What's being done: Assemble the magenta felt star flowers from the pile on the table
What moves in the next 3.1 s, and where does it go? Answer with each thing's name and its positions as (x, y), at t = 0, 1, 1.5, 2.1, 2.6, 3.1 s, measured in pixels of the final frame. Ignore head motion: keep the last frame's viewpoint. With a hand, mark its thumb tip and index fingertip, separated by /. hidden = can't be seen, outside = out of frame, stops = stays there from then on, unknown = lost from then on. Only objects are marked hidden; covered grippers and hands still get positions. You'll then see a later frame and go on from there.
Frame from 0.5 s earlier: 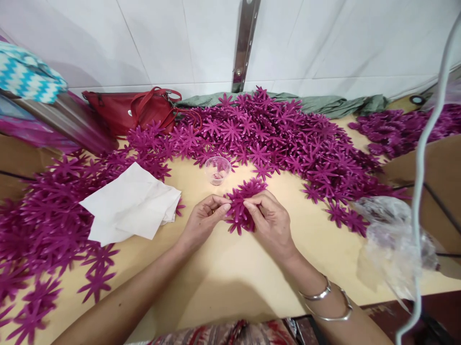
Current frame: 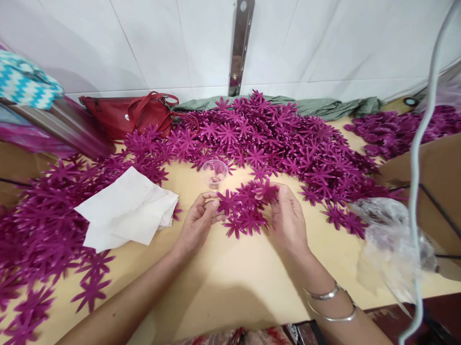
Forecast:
small heap of magenta felt flowers: (246, 212) (246, 212) (246, 212) (246, 212) (246, 212) (235, 208)
stack of magenta felt flowers: (226, 202) (230, 203) (224, 202) (224, 204) (219, 202) (217, 211)
left hand: (220, 200)/(218, 197) (230, 207)/(232, 203) (223, 206)/(226, 206) (220, 204)/(221, 207) (212, 200)/(212, 206) (239, 236)/(236, 244)
right hand: (280, 187)/(266, 192) (234, 204)/(232, 202) (231, 201)/(228, 208) (229, 199)/(231, 209) (234, 192)/(235, 201) (236, 211)/(237, 194)

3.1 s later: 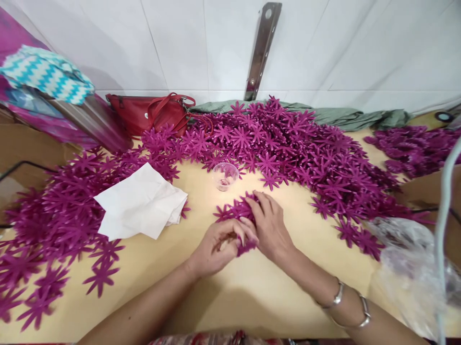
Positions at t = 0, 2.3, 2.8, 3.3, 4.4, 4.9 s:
small clear plastic cup: (225, 175) (224, 163) (234, 153) (233, 160) stops
small heap of magenta felt flowers: (243, 213) (181, 199) stops
stack of magenta felt flowers: (226, 215) (209, 192) (209, 193) (221, 207) (221, 201) (224, 200)
left hand: (246, 242)/(243, 249) (203, 190)/(203, 195) (201, 193)/(202, 196) (214, 204)/(218, 205) (217, 199)/(218, 203) (221, 200)/(219, 201)
right hand: (243, 216)/(246, 199) (216, 171)/(223, 165) (225, 161)/(232, 157) (224, 174)/(241, 151) (224, 198)/(224, 203) (226, 198)/(226, 202)

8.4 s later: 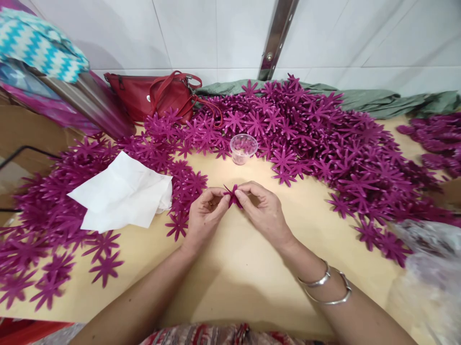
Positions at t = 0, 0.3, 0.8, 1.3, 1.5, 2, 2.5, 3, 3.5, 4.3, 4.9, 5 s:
stack of magenta felt flowers: (233, 196) (233, 194) (233, 196) (228, 193) (219, 188) (230, 194) (222, 188) (250, 213) (229, 191) stops
left hand: (232, 195)/(228, 197) (230, 195)/(227, 195) (231, 195)/(226, 196) (221, 189)/(218, 191) (212, 184)/(209, 188) (233, 194)/(229, 190) (216, 185)/(211, 183) (243, 214)/(245, 205) (232, 194)/(228, 192) (227, 192)/(227, 197) (233, 193)/(230, 201) (232, 194)/(229, 198)
right hand: (236, 192)/(234, 198) (238, 190)/(241, 194) (236, 192)/(243, 190) (239, 191)/(247, 188) (248, 183)/(257, 180) (234, 194)/(237, 190) (265, 172)/(269, 170) (246, 183)/(241, 179) (236, 193)/(235, 191) (237, 192)/(231, 188) (235, 195)/(231, 196) (235, 195)/(231, 196)

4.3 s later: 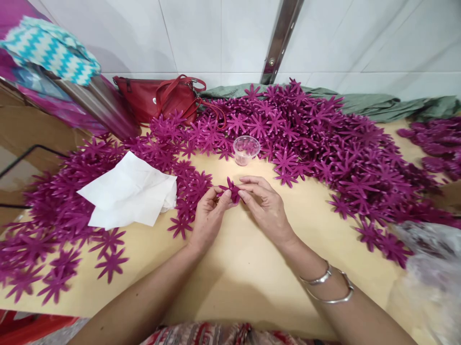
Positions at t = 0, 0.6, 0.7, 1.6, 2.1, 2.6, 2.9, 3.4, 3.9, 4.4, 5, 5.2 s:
left hand: (231, 191)/(231, 196) (236, 192)/(233, 199) (236, 192)/(233, 197) (235, 193)/(234, 196) (234, 197)/(234, 197) (233, 196)/(234, 198) (234, 196)/(235, 198) (233, 196)/(233, 198) (234, 197)/(233, 199) (230, 191)/(229, 196) (241, 198)/(235, 194) (240, 199)/(235, 194)
right hand: (240, 191)/(234, 188) (238, 194)/(234, 195) (238, 194)/(234, 195) (239, 194)/(237, 196) (240, 196)/(238, 200) (239, 196)/(236, 198) (240, 196)/(238, 199) (238, 194)/(237, 198) (239, 196)/(238, 202) (246, 186)/(253, 188) (239, 192)/(251, 192) (237, 194)/(250, 192)

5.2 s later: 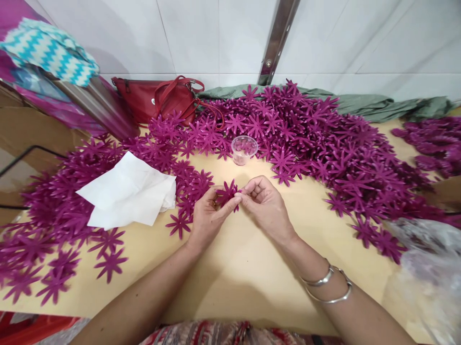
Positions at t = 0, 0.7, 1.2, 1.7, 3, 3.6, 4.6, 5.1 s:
stack of magenta felt flowers: (230, 194) (225, 186) (232, 189) (230, 190) (257, 182) (259, 181) (234, 195) (235, 197)
small bunch of magenta felt flowers: hidden hidden hidden hidden (238, 202) (251, 228) stops
left hand: (238, 198)/(233, 193) (222, 185)/(219, 185) (238, 196)/(232, 190) (227, 187)/(227, 184) (239, 204)/(236, 204) (251, 215)/(253, 196) (236, 194)/(232, 195) (235, 193)/(235, 202)
right hand: (235, 193)/(247, 191) (260, 175)/(269, 179) (239, 189)/(246, 190) (248, 181)/(257, 182) (256, 177)/(261, 178) (254, 175)/(258, 186) (236, 191)/(238, 195) (237, 192)/(239, 192)

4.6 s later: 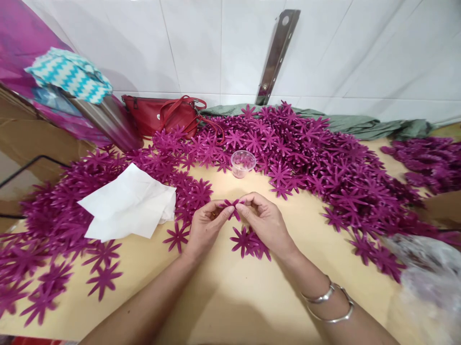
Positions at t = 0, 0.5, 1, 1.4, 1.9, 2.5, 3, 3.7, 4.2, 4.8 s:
stack of magenta felt flowers: (233, 208) (235, 210) (234, 210) (237, 209) (235, 205) (232, 206) (236, 203) (224, 203) (225, 207) (227, 210)
left hand: (236, 207)/(231, 207) (234, 206)/(234, 215) (234, 207)/(231, 218) (234, 208)/(229, 199) (229, 203)/(231, 210) (231, 203)/(232, 210) (225, 200)/(227, 208) (224, 200)/(215, 193) (224, 202)/(215, 198) (229, 210)/(218, 209)
right hand: (235, 204)/(238, 208) (236, 205)/(238, 205) (236, 204)/(236, 208) (238, 203)/(245, 210) (232, 210)/(237, 216) (231, 210)/(235, 207) (243, 196)/(246, 203) (250, 192)/(257, 188) (263, 187)/(261, 191) (235, 207)/(232, 203)

